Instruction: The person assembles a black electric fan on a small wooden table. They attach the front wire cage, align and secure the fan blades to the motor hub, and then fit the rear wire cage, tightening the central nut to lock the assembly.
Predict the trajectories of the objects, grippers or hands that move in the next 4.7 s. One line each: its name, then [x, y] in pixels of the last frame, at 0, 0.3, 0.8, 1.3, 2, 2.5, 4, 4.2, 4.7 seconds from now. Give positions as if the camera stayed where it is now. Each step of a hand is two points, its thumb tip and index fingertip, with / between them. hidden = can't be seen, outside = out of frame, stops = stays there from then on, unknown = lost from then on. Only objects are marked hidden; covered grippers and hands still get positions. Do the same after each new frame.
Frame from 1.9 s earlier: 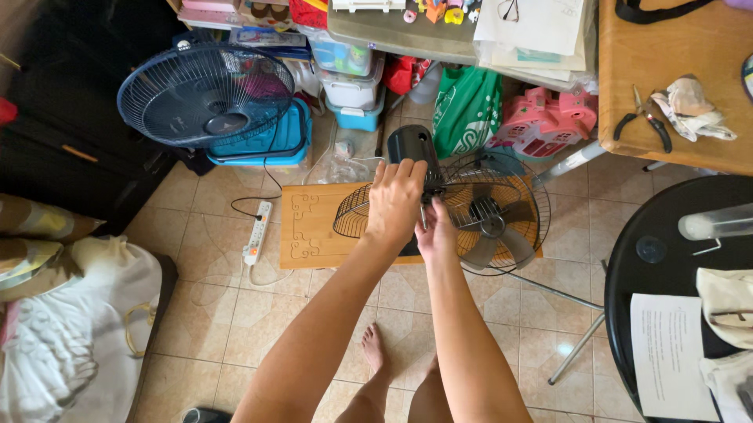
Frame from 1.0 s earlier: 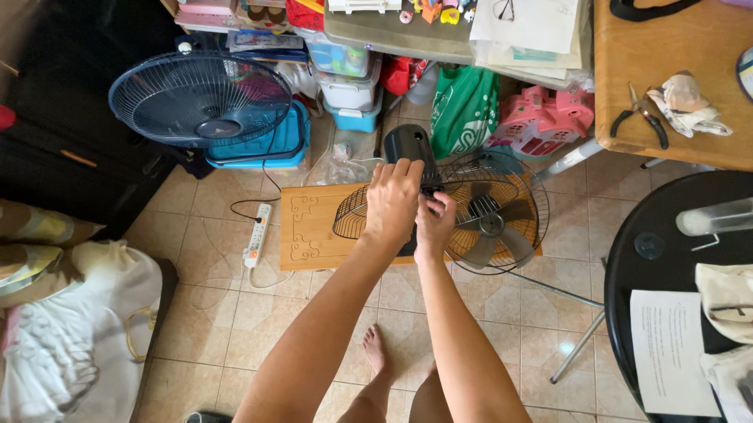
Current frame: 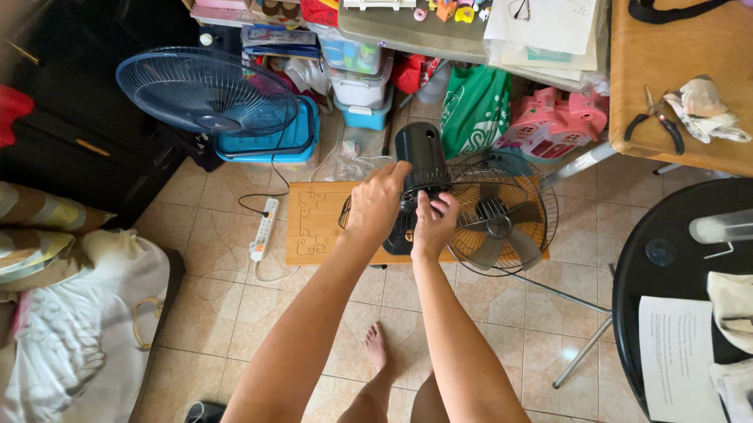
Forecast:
grey five-blade fan propeller: [497, 223] [497, 223] [497, 223] [497, 223] [497, 223] [497, 223] [497, 223] [496, 221] [526, 241]
left hand: [392, 190]/[403, 172] [394, 189]/[404, 173] [394, 189]/[403, 174] [393, 189]/[403, 173] [397, 191]/[405, 173] [396, 191]/[404, 173] [473, 265]/[473, 254] [473, 265]/[473, 253] [482, 264]/[473, 246]
right hand: [421, 196]/[439, 195] [424, 195]/[438, 196] [442, 195]/[428, 202] [437, 193]/[436, 198] [443, 193]/[432, 201] [443, 192]/[430, 202] [502, 254]/[517, 239] [510, 249]/[520, 239] [522, 273]/[518, 269]

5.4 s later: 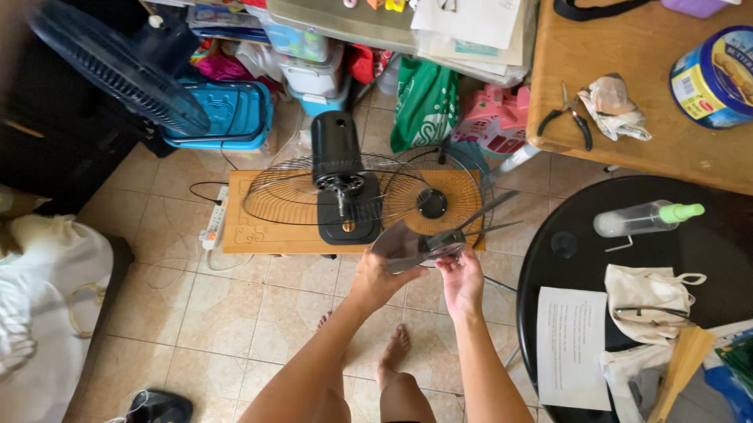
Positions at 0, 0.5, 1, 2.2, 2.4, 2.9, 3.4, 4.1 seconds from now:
black electric fan body: [337, 150] [337, 150] [337, 150] [317, 146] [311, 145] [314, 146] [315, 147] [306, 140]
black rear wire cage: [335, 190] [335, 190] [335, 190] [319, 192] [313, 190] [314, 190] [315, 191] [309, 185]
grey five-blade fan propeller: [440, 244] [358, 254] [300, 266] [288, 224] [285, 222] [289, 221] [285, 215] [288, 199]
left hand: [423, 272]/[403, 230] [357, 274]/[363, 251] [328, 286]/[331, 261] [291, 178]/[308, 155] [291, 173]/[304, 152] [294, 186]/[305, 160] stops
right hand: [466, 253]/[455, 248] [392, 269]/[395, 255] [378, 281]/[372, 261] [362, 229]/[347, 227] [361, 230]/[343, 228] [360, 234]/[345, 234] [363, 230]/[345, 229] [365, 218]/[339, 218]

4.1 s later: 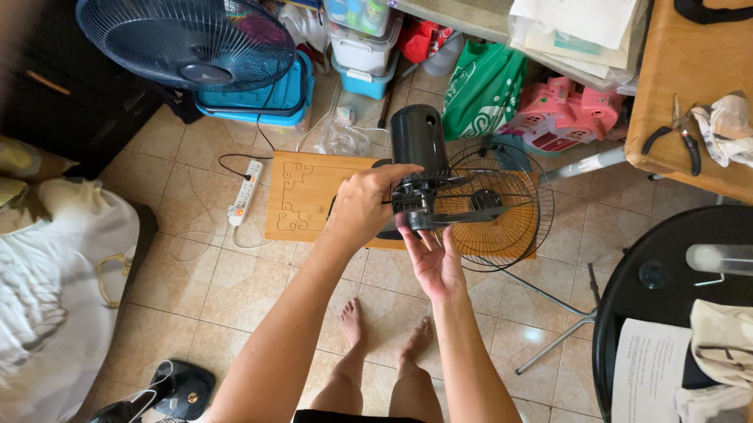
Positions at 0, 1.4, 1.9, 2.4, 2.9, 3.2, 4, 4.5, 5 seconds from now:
black electric fan body: [419, 143] [409, 167] [407, 167] [407, 167] [406, 165] [407, 167] [406, 160] [451, 169] [452, 161]
black rear wire cage: [426, 196] [432, 217] [433, 217] [432, 217] [433, 217] [434, 222] [428, 212] [449, 210] [453, 216]
grey five-blade fan propeller: [424, 219] [438, 236] [439, 235] [436, 234] [435, 231] [432, 224] [428, 217] [425, 223] [425, 223]
round black blade cap nut: [654, 275] [654, 275] [654, 275] [654, 275] [654, 275] [654, 275] [654, 275] [654, 275] [633, 257]
left hand: [407, 197]/[419, 167] [417, 167]/[385, 129] [416, 164]/[384, 131] [415, 164]/[386, 131] [414, 164]/[383, 129] [415, 167]/[384, 132] [411, 161]/[381, 129] [457, 147]/[445, 115] [493, 175]/[470, 153]
right hand: [452, 228]/[415, 221] [434, 251]/[455, 231] [425, 248]/[454, 225] [423, 247]/[451, 224] [423, 246]/[448, 225] [420, 240]/[446, 217] [418, 233]/[450, 208] [554, 254]/[561, 243] [632, 260]/[639, 243]

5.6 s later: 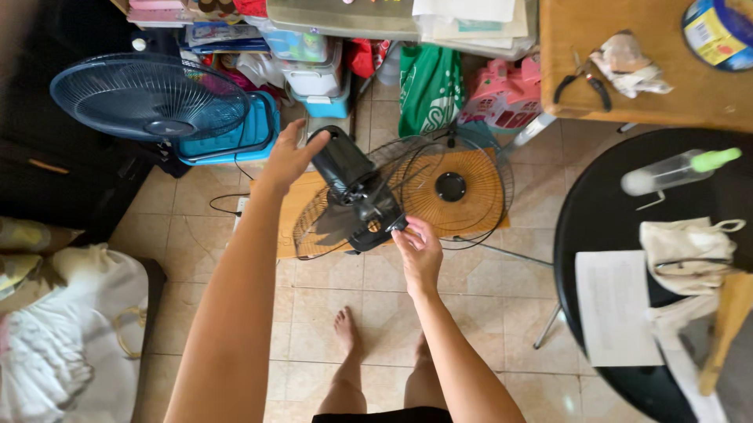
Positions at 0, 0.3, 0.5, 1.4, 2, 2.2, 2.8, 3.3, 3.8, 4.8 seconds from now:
black electric fan body: [342, 162] [341, 157] [341, 160] [321, 154] stops
black rear wire cage: [366, 197] [366, 196] [367, 202] [344, 192] stops
round black blade cap nut: [399, 224] [381, 219] stops
left hand: [327, 135]/[302, 118] [339, 145]/[303, 123] [340, 146]/[321, 135] [298, 145]/[284, 137] [331, 252]/[306, 225] [340, 248]/[316, 218] [348, 204]/[347, 199] [350, 210]/[346, 201] [350, 209]/[345, 199] [345, 206]/[343, 205]
right hand: [395, 233]/[407, 218] [378, 230]/[392, 216] [376, 228]/[389, 216] [392, 211]/[387, 216] [383, 219]/[387, 213] [376, 223]/[387, 211] [390, 211]/[388, 215] [373, 220]/[389, 209] [387, 215]/[391, 214] [389, 221]/[401, 214]

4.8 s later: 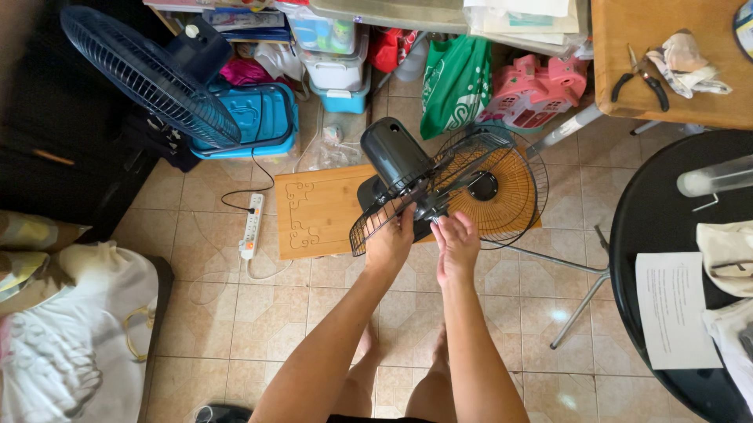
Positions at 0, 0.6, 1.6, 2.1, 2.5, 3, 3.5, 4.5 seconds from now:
right hand: [444, 221]/[454, 215] [437, 218]/[443, 213] [452, 210]/[448, 212] [442, 215]/[442, 214] [446, 212]/[445, 213] [450, 212]/[440, 225] [438, 220]/[440, 214] [442, 220]/[446, 207]

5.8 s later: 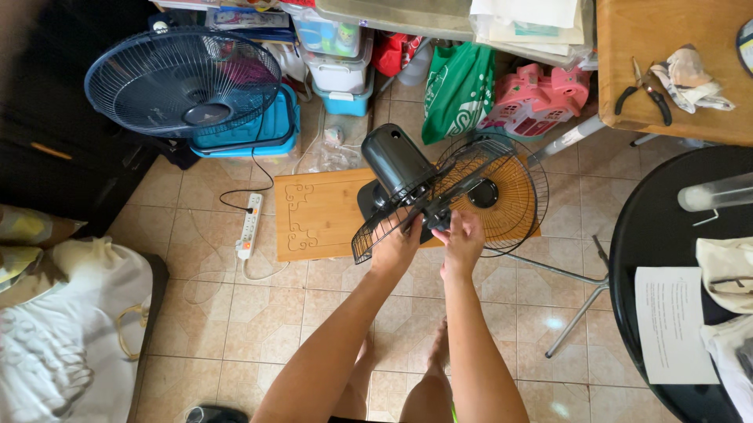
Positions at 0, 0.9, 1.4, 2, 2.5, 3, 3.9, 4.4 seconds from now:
right hand: [456, 214]/[454, 217] [441, 225]/[448, 221] [453, 221]/[449, 216] [449, 221]/[453, 215] [455, 218]/[459, 209] [455, 221]/[461, 210] [436, 240]/[434, 247] [450, 241]/[457, 216]

